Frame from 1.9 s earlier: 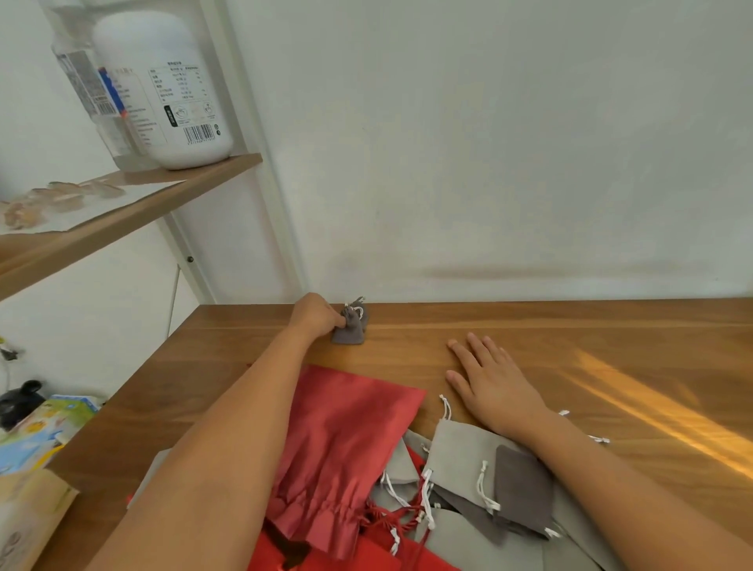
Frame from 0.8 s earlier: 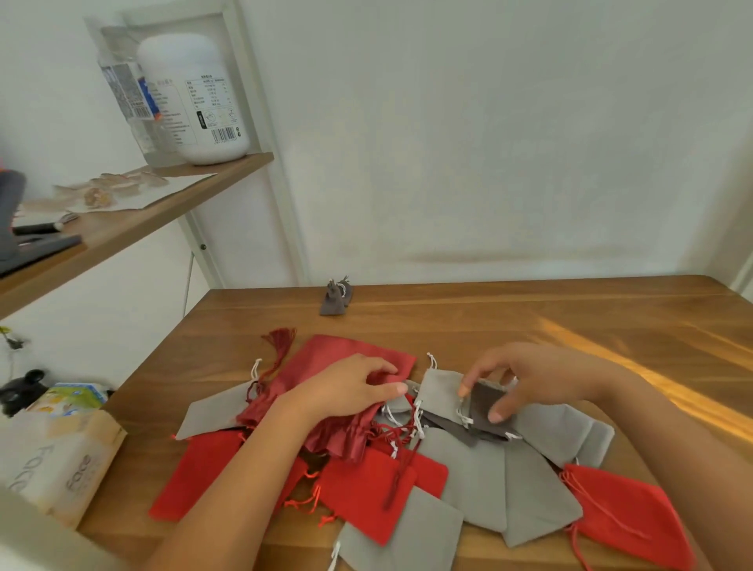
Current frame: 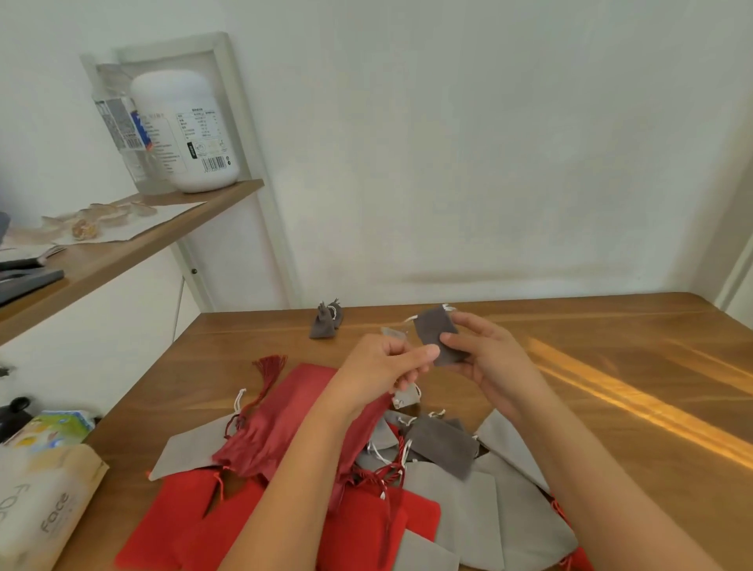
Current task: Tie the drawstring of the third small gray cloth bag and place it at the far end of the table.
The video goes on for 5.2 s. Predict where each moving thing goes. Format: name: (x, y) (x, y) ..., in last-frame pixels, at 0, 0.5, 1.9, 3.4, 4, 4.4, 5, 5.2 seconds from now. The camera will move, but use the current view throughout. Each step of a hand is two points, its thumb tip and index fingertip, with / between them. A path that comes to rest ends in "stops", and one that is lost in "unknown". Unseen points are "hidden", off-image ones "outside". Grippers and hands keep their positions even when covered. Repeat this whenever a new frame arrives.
small dark gray drawstring bag: (439, 336) (435, 352) (411, 343) (428, 397) (424, 379) (419, 385) (422, 361) (445, 352)
light gray drawstring bag: (401, 371) (391, 390) stops
left hand: (438, 348)/(425, 373) (404, 334)/(412, 364) (359, 325)/(366, 329) (414, 359)/(430, 371) (410, 371)/(411, 356) (413, 360)/(415, 348) (404, 343)/(404, 344) (441, 363)/(441, 366)
right hand: (440, 335)/(435, 316) (436, 349)/(428, 345) (454, 326)/(430, 346) (422, 365)/(425, 358) (416, 387)/(421, 369) (412, 380)/(424, 369) (455, 345)/(449, 346) (472, 341)/(465, 344)

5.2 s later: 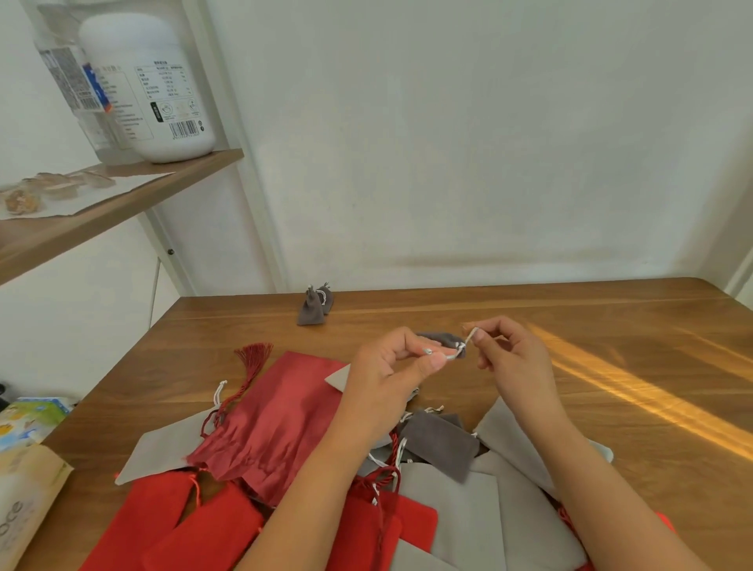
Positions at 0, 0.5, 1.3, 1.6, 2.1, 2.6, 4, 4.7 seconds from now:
small dark gray drawstring bag: (442, 341) (422, 363) (442, 387) (432, 377) (430, 379) (423, 378) (424, 388) (426, 393)
left hand: (441, 357)/(440, 361) (411, 332)/(416, 343) (432, 359)/(435, 379) (418, 356)/(423, 364) (415, 356)/(423, 360) (411, 350)/(412, 360) (402, 348)/(410, 338) (416, 367)/(416, 356)
right hand: (473, 331)/(466, 334) (454, 342)/(449, 341) (425, 353)/(418, 326) (424, 364)/(421, 351) (420, 367)/(422, 365) (418, 368)/(423, 360) (420, 368)/(419, 368) (423, 369)/(454, 362)

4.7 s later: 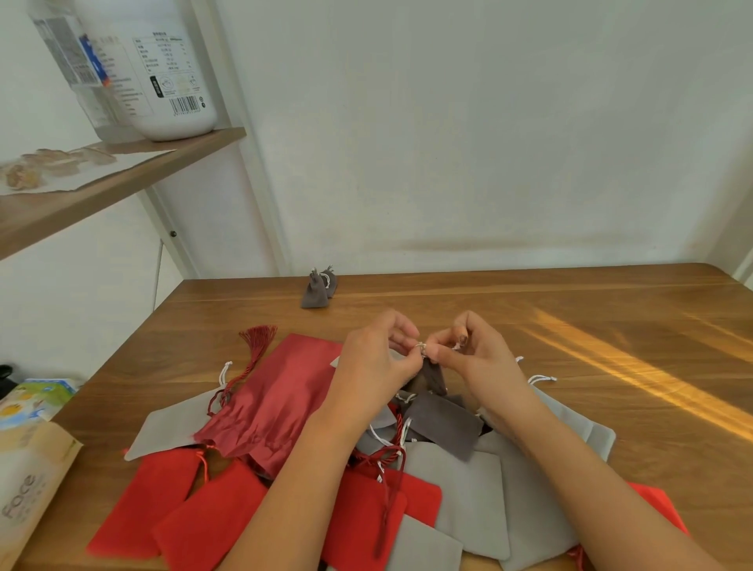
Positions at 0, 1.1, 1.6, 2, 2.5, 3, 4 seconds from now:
small dark gray drawstring bag: (431, 374) (428, 368) (468, 370) (438, 319) (442, 346) (322, 275) (310, 310)
left hand: (421, 349)/(421, 338) (404, 345)/(403, 349) (428, 365)/(428, 369) (422, 343)/(421, 346) (465, 344)/(460, 340) (314, 270)/(323, 276) (310, 309)/(300, 303)
right hand: (427, 351)/(460, 343) (452, 345)/(469, 341) (470, 331)/(481, 335) (460, 325)/(489, 329) (464, 311)/(499, 313) (412, 388)/(423, 373) (408, 407)/(415, 380)

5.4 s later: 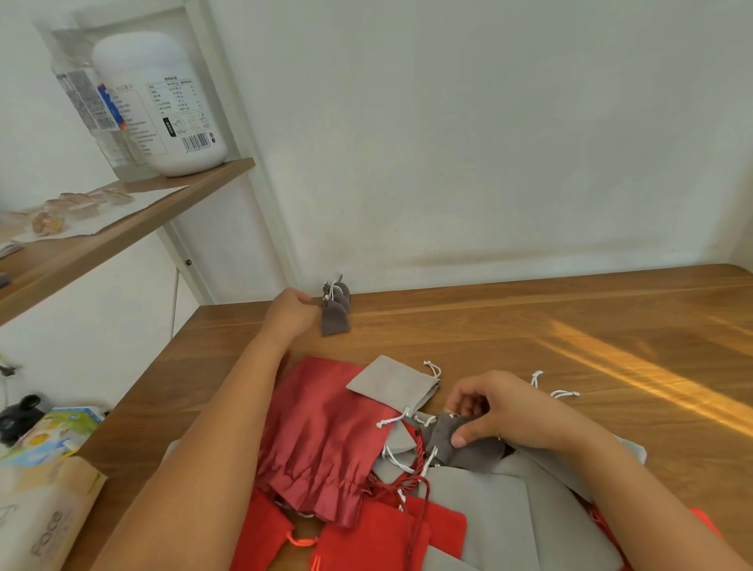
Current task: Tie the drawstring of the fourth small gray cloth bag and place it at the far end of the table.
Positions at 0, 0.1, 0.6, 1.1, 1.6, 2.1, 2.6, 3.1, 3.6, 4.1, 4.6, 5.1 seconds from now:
small dark gray drawstring bag: (464, 445) (467, 443) (475, 402) (477, 433) (474, 413) (432, 360) (410, 367) (398, 355) (403, 395) (433, 419) (424, 408) (443, 387)
light gray drawstring bag: (393, 385) (393, 385) (393, 385) (420, 417) (417, 420) (413, 424) stops
left hand: (316, 310)/(314, 300) (345, 326)/(341, 325) (361, 445)/(349, 408) (423, 373)/(424, 371) (429, 409)/(446, 388) (407, 345)/(433, 357) (410, 347)/(423, 345) (366, 330)/(378, 332) (402, 348)/(420, 359) (440, 385)/(446, 409) (425, 383)/(436, 382) (431, 388)/(436, 382)
right hand: (452, 447)/(445, 420) (452, 436)/(446, 418) (459, 386)/(461, 389) (461, 442)/(448, 414) (461, 376)/(460, 368) (447, 361)/(458, 350) (442, 368)/(433, 352) (456, 356)/(449, 352) (450, 358)/(443, 358) (429, 376)/(423, 376) (432, 382)/(426, 371) (426, 405)/(427, 374)

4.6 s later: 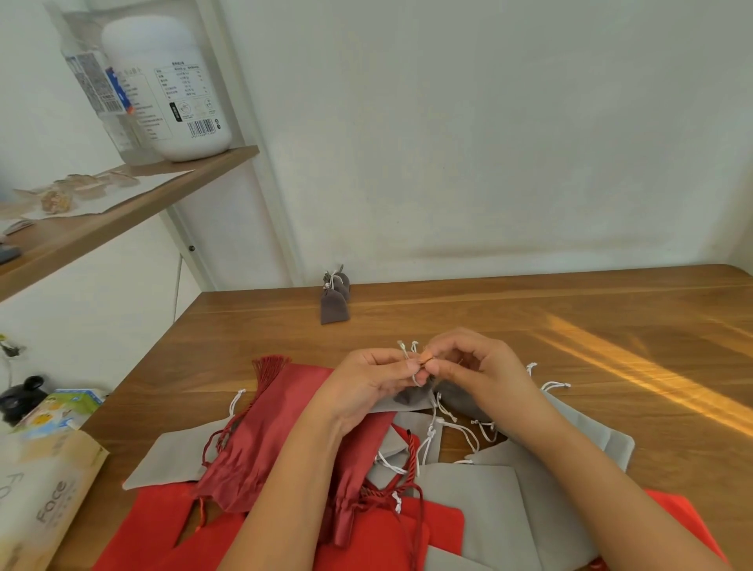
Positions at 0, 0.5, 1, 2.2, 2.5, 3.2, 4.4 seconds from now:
small dark gray drawstring bag: (418, 392) (436, 372) (433, 350) (437, 373) (438, 337) (430, 346) (444, 384)
left hand: (419, 369)/(431, 368) (425, 373)/(431, 368) (434, 370)/(436, 359) (434, 353)/(418, 360) (434, 353)/(431, 358) (405, 324)/(413, 339) (440, 373)/(437, 381)
right hand: (426, 368)/(421, 357) (419, 390)/(421, 361) (436, 375)/(437, 339) (435, 345)/(417, 342) (468, 324)/(447, 328) (464, 323)/(445, 338) (426, 355)/(416, 344)

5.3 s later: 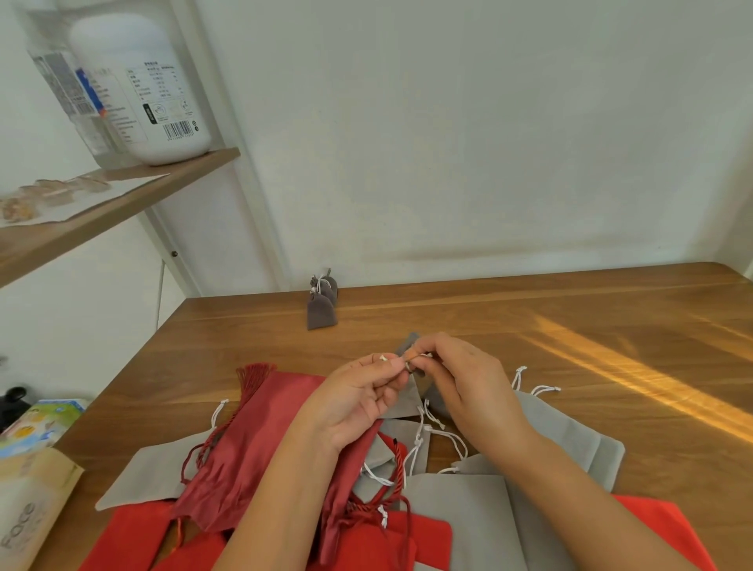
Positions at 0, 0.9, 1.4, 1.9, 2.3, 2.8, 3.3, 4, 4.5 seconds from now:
small dark gray drawstring bag: (412, 348) (415, 340) (429, 367) (427, 378) (429, 378) (428, 364) (434, 369) (446, 392) (450, 397)
left hand: (404, 364)/(402, 361) (404, 367)/(388, 353) (408, 364)/(416, 352) (407, 376)/(408, 370) (410, 370)/(413, 363) (418, 373)/(424, 369) (423, 373)/(430, 369) (428, 374)/(435, 370) (435, 378)/(445, 375)
right hand: (417, 356)/(409, 358) (415, 355)/(409, 351) (411, 381)/(409, 370) (405, 380)/(404, 377) (414, 375)/(406, 373) (420, 371)/(436, 363) (430, 373)/(445, 361) (435, 378)/(457, 363) (441, 380)/(469, 362)

